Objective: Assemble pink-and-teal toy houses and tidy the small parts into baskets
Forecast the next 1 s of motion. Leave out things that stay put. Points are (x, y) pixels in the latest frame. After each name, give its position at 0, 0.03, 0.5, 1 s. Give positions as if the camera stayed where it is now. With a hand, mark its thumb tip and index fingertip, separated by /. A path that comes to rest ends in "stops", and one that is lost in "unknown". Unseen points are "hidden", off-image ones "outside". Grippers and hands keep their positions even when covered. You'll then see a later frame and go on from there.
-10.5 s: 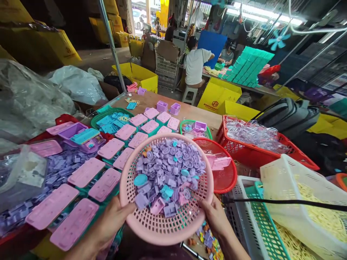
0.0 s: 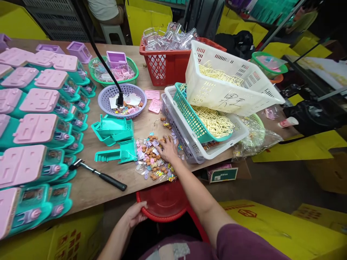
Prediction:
pile of small colorful toy parts: (156, 160) (155, 161) (148, 173) (150, 168)
right hand: (156, 146)/(157, 142) (156, 148)/(157, 144) (162, 187)/(162, 177) (192, 161)/(185, 154)

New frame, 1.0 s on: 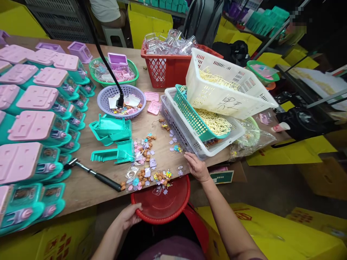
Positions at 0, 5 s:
small pink plastic panels: (153, 103) (153, 121)
right hand: (189, 162)/(183, 156) (139, 99)/(140, 103)

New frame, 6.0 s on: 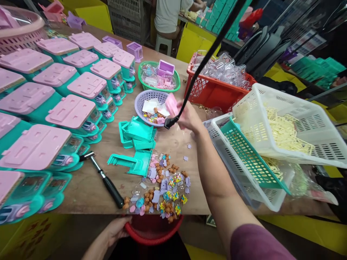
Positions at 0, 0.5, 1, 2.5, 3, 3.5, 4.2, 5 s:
red round basket: (153, 226) (151, 233) (154, 249) (156, 239) (156, 238) (153, 239) (143, 239) (140, 243)
pile of small colorful toy parts: (160, 190) (161, 190) (153, 202) (151, 202) (153, 203) (149, 204) (146, 207) (141, 211)
small pink plastic panels: (172, 105) (163, 105) stops
left hand: (138, 217)/(134, 221) (128, 230)/(123, 231) (127, 246)/(126, 241) (136, 234)/(130, 235) (139, 232)/(134, 231) (134, 233)/(126, 236) (118, 244)/(114, 241) (116, 250)/(114, 245)
right hand: (170, 120)/(177, 110) (157, 154)/(155, 148) (161, 201)/(158, 190) (200, 223)/(196, 213) (186, 236)/(184, 225) (168, 198)/(168, 182) (151, 199)/(148, 185) (143, 205)/(147, 188)

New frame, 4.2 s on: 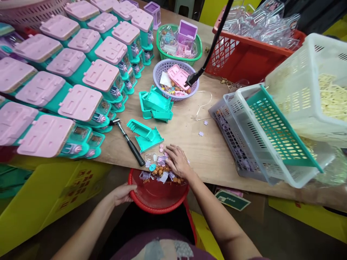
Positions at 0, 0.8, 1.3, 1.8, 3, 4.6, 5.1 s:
red round basket: (159, 190) (157, 192) (156, 192) (156, 191) (158, 189) hidden (144, 188)
pile of small colorful toy parts: (162, 169) (157, 172) (151, 174) (153, 180) (157, 179) hidden (149, 186)
right hand: (166, 161)/(164, 150) (159, 165)/(163, 152) (146, 172)/(147, 160) (142, 162)/(135, 152) (165, 166)/(164, 153) (176, 129)/(174, 127) (137, 150)/(136, 140)

